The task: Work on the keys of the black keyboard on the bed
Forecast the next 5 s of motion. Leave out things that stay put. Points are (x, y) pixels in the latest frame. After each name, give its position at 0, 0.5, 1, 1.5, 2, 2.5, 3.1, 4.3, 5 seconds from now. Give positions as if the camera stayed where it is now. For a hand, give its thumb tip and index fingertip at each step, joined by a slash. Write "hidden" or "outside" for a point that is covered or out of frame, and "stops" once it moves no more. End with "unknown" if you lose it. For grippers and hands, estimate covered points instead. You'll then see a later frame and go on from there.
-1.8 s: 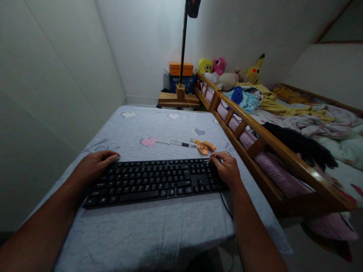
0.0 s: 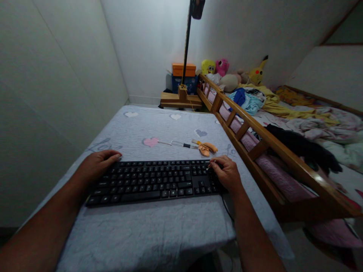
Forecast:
small white cotton swab: (209, 165) (214, 165) (209, 165) (215, 165) (218, 166) (222, 165) (224, 164) (212, 163) (209, 161)
right hand: (212, 162)/(209, 164) (217, 162)/(214, 164) (212, 163)/(209, 165) (218, 162)/(215, 163) (221, 161)/(218, 162) (226, 160)/(223, 162) (228, 159)/(225, 162) (216, 158)/(213, 160) (211, 160)/(208, 162)

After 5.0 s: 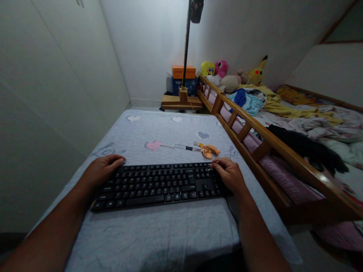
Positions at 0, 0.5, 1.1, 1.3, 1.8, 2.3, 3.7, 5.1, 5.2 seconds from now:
small white cotton swab: (212, 164) (211, 167) (212, 170) (212, 172) (210, 173) (208, 173) (209, 163) stops

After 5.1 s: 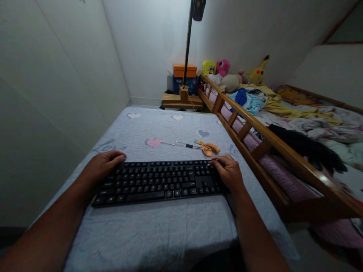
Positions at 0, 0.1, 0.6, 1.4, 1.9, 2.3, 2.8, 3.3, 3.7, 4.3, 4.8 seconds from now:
small white cotton swab: (212, 161) (211, 161) (212, 162) (213, 167) (212, 168) (211, 170) (207, 171) (207, 171) (206, 171) (207, 170) (202, 171)
right hand: (213, 161)/(210, 161) (214, 161)/(210, 161) (214, 161)/(211, 162) (214, 164)/(212, 168) (213, 165)/(210, 167) (212, 166)/(210, 169) (209, 167)/(206, 169) (210, 167)/(207, 169) (209, 167)/(206, 170) (209, 167)/(207, 169) (206, 169)/(202, 171)

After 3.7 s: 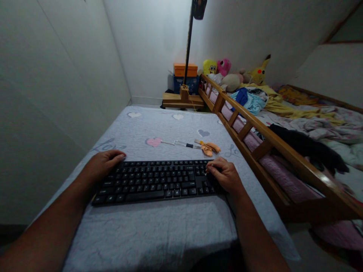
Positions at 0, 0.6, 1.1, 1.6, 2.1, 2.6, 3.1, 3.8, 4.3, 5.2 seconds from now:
small white cotton swab: (206, 171) (207, 170) (202, 171) (203, 171) (202, 171) (202, 171) (202, 171) (199, 172) stops
right hand: (209, 167)/(207, 170) (209, 167)/(207, 169) (206, 169)/(202, 171) (206, 168)/(203, 171) (205, 169)/(202, 171) (205, 168)/(202, 171) (206, 168)/(203, 171) (203, 169)/(200, 171) (201, 170)/(198, 172) (201, 169)/(198, 172)

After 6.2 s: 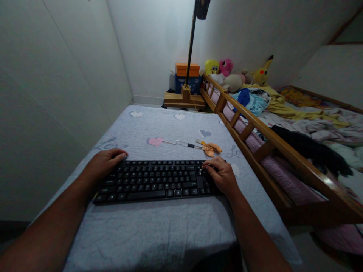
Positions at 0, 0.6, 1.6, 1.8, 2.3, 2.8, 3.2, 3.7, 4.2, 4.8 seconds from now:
small white cotton swab: (202, 168) (201, 167) (203, 167) (204, 168) (204, 172) (209, 171) (208, 166) (209, 168) (207, 167) (203, 168)

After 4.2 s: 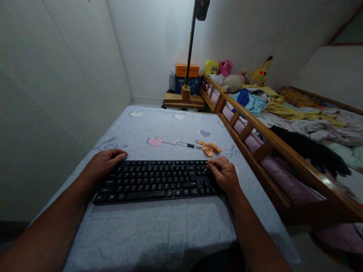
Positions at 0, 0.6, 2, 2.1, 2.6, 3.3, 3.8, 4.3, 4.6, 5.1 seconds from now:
small white cotton swab: (207, 167) (202, 168) (206, 166) (207, 166) (212, 165) (213, 160) (213, 162) (209, 161) stops

